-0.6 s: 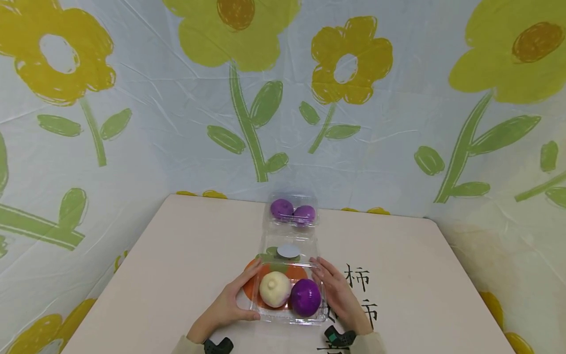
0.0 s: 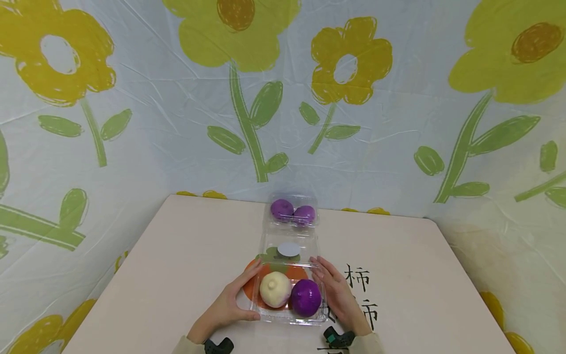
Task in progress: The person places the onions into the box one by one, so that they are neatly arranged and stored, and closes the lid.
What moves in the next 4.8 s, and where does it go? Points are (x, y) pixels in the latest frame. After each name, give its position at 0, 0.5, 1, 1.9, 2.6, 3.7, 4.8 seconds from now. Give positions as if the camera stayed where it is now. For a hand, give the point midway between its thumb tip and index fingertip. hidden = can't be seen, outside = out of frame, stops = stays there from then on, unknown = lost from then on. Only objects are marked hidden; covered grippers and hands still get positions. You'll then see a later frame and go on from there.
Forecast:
left hand: (261, 294) (259, 297) (259, 301) (260, 306) unknown
right hand: (320, 266) (319, 267) (319, 272) (320, 271) (320, 263) (334, 263) (334, 286)

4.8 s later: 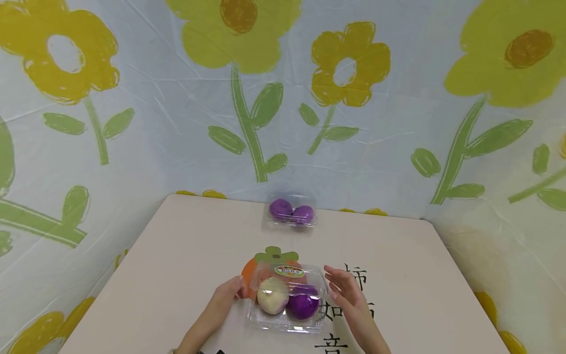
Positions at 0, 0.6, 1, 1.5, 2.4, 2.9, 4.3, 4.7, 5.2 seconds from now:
clear plastic clamshell box with label: (287, 298) (287, 299) (286, 299) (287, 300) (286, 299) (287, 300) (287, 300) (287, 297) (286, 285)
glossy purple onion: (303, 301) (303, 301) (303, 301) (303, 301) (303, 301) (303, 301) (303, 300) (302, 298) (303, 286)
left hand: (244, 289) (250, 309) (249, 311) (250, 320) (258, 326) (256, 328) (255, 329) (257, 325) (260, 311)
right hand: (332, 284) (329, 293) (325, 302) (322, 307) (319, 328) (318, 329) (319, 331) (318, 326) (316, 313)

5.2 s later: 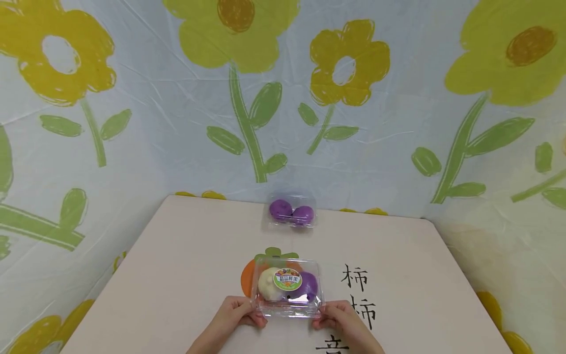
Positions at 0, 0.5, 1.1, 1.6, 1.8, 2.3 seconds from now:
clear plastic clamshell box with label: (287, 287) (287, 279) (289, 265) (290, 256) stops
glossy purple onion: (303, 287) (303, 278) (304, 266) (304, 257) stops
left hand: (260, 314) (261, 302) (263, 284) (264, 272) stops
right hand: (317, 315) (317, 304) (318, 289) (319, 277) stops

